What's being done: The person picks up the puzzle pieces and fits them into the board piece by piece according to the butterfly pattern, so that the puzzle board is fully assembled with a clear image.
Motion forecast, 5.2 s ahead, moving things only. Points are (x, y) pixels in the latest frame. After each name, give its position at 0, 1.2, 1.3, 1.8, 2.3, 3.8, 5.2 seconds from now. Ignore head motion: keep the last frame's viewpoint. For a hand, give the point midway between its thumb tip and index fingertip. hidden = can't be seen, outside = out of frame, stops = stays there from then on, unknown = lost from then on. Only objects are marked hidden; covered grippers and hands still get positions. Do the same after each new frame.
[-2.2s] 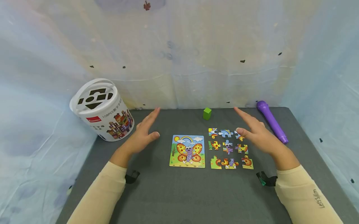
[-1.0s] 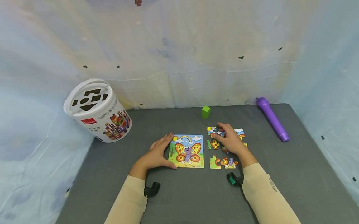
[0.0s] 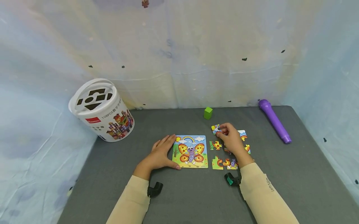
puzzle piece with yellow sun: (216, 129) (187, 142) (185, 142) (184, 141) (180, 141) stops
right hand: (216, 130) (189, 143) (187, 145) (183, 155) (179, 154) (180, 153) (217, 120)

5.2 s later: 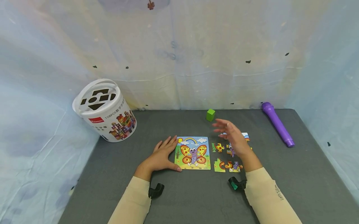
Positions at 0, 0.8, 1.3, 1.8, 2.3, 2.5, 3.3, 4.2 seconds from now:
blue puzzle piece with rainbow: (224, 136) (224, 136) (229, 136) (223, 135) (203, 143) (195, 144) (191, 143) (191, 141)
right hand: (220, 122) (235, 127) (229, 135) (225, 132) (205, 140) (200, 142) (194, 141) (185, 153)

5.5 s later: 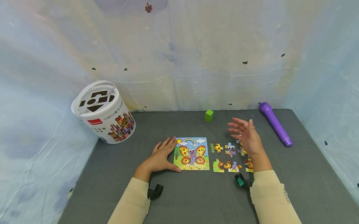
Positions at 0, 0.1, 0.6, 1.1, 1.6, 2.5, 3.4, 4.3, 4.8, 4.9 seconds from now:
puzzle piece with white cloud: (240, 139) (240, 139) (240, 139) (240, 139) (244, 137) (216, 136) (201, 142) stops
right hand: (239, 120) (245, 119) (249, 124) (238, 139) (240, 133) (217, 135) (201, 142) (195, 153) stops

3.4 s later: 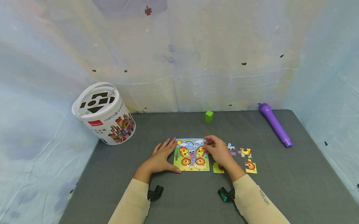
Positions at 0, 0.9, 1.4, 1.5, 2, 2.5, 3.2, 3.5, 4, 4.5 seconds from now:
puzzle piece with tree and yellow wing: (218, 148) (218, 148) (218, 148) (218, 148) (218, 148) (218, 148) (220, 147) (221, 147) (216, 144) (198, 152)
right hand: (201, 143) (195, 154) (193, 155) (193, 154) (196, 145) (223, 129) (220, 146) (222, 145) (219, 142) (199, 152)

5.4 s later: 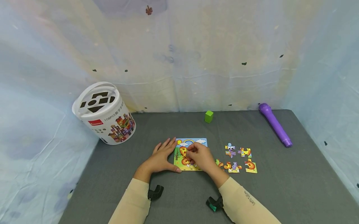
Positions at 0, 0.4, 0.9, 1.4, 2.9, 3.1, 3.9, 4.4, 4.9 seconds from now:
green corner puzzle piece: (219, 164) (219, 164) (219, 164) (219, 164) (219, 164) (218, 166) (218, 164) (204, 167) (187, 161)
right hand: (184, 152) (180, 156) (178, 162) (179, 160) (217, 158) (215, 164) (216, 162) (201, 164) (187, 160)

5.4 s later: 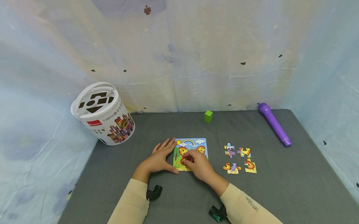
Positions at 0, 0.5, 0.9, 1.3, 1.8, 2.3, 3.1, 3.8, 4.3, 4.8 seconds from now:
puzzle piece with purple butterfly face: (229, 150) (229, 150) (229, 150) (229, 150) (229, 150) (229, 150) (230, 148) (230, 146) (220, 149) (202, 157)
right hand: (180, 161) (180, 164) (179, 167) (179, 167) (189, 155) (224, 137) (228, 146) (228, 144) (218, 146) (201, 156)

